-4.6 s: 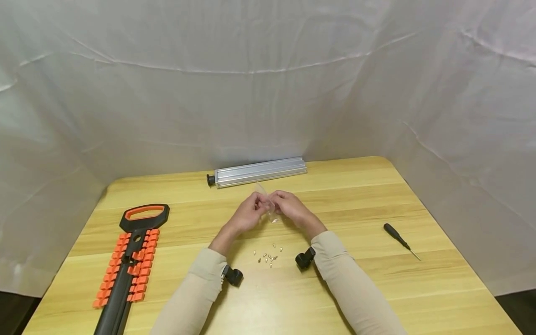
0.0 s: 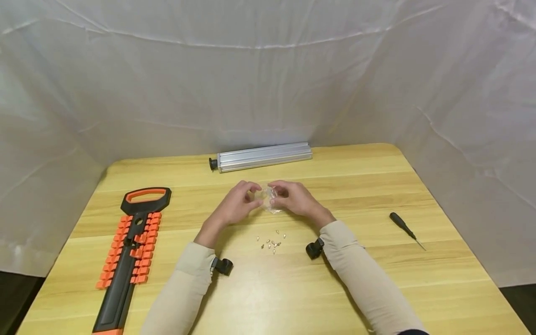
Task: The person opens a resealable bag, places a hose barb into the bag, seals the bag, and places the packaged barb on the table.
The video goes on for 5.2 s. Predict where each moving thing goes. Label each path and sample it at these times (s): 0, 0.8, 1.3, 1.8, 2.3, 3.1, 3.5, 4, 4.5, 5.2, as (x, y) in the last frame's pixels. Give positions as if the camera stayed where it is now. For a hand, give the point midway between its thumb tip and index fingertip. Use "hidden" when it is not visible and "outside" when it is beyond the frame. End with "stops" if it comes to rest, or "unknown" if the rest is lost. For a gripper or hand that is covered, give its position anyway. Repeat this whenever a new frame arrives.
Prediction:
small metal hose barb: (258, 238) (258, 238) (258, 238) (258, 238) (258, 238) (257, 233) (257, 207) (258, 196) hidden hidden
left hand: (263, 195) (262, 191) (261, 194) (258, 218) (261, 236) (260, 232) (257, 208) (261, 195) (264, 195) (261, 216)

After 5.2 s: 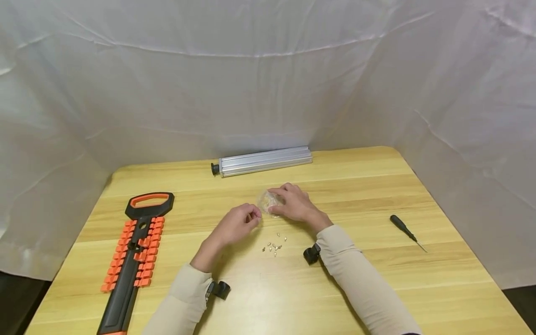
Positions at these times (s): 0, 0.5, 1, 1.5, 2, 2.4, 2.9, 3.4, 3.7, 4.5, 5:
small metal hose barb: (264, 248) (264, 248) (264, 248) (263, 247) (261, 224) (262, 208) (262, 198) hidden hidden hidden hidden
left hand: (262, 219) (264, 239) (266, 249) (266, 249) (263, 224) (263, 207) (264, 198) (264, 199) (264, 205) (269, 238) (272, 246)

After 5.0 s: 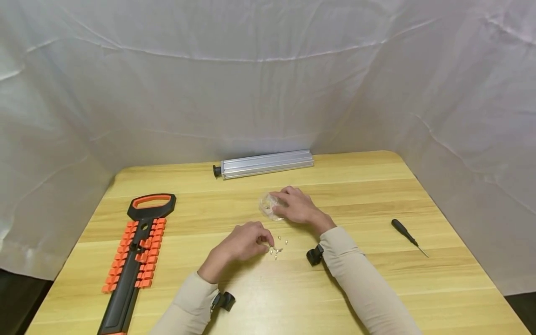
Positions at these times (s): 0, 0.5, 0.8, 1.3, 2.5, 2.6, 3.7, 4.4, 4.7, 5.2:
small metal hose barb: (271, 248) (271, 248) (270, 247) (268, 238) (264, 201) (264, 202) hidden hidden hidden hidden
small metal hose barb: (280, 237) (280, 237) (280, 237) (280, 237) (280, 237) (280, 237) (280, 237) (280, 237) (280, 237) (273, 227)
left hand: (272, 248) (270, 249) (271, 249) (269, 239) (266, 203) (266, 204) (271, 225) (282, 238) (282, 240) (275, 230)

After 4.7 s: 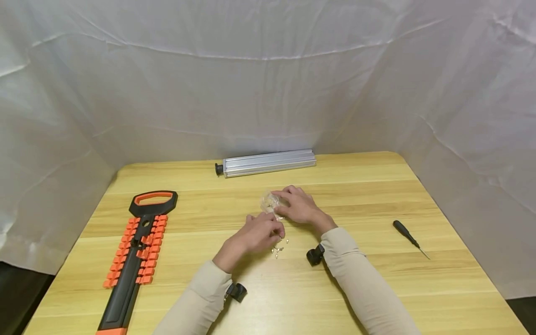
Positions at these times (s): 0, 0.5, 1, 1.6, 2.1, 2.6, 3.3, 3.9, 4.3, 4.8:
small metal hose barb: (281, 236) (275, 226) (264, 210) (265, 200) hidden hidden hidden hidden hidden hidden
left hand: (283, 239) (276, 229) (265, 213) (268, 200) (268, 201) (268, 214) (274, 245) (275, 252) (275, 254) (275, 249)

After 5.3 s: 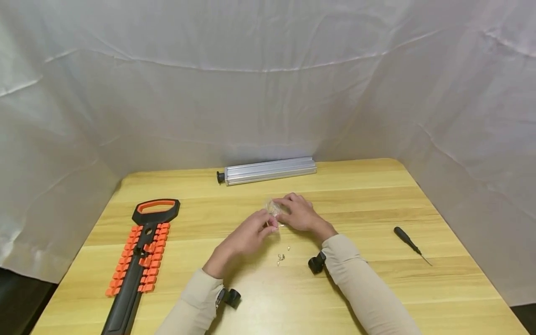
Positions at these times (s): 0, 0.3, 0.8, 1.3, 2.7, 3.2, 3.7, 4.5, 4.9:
small metal hose barb: (276, 226) (271, 211) (268, 207) hidden hidden hidden hidden hidden hidden
small metal hose barb: (279, 255) (279, 255) (279, 255) (279, 255) (279, 255) (280, 254) (279, 253) (272, 230) (268, 212)
left hand: (278, 228) (272, 211) (271, 208) (271, 211) (283, 255) (282, 257) (281, 256) (274, 233) (270, 213)

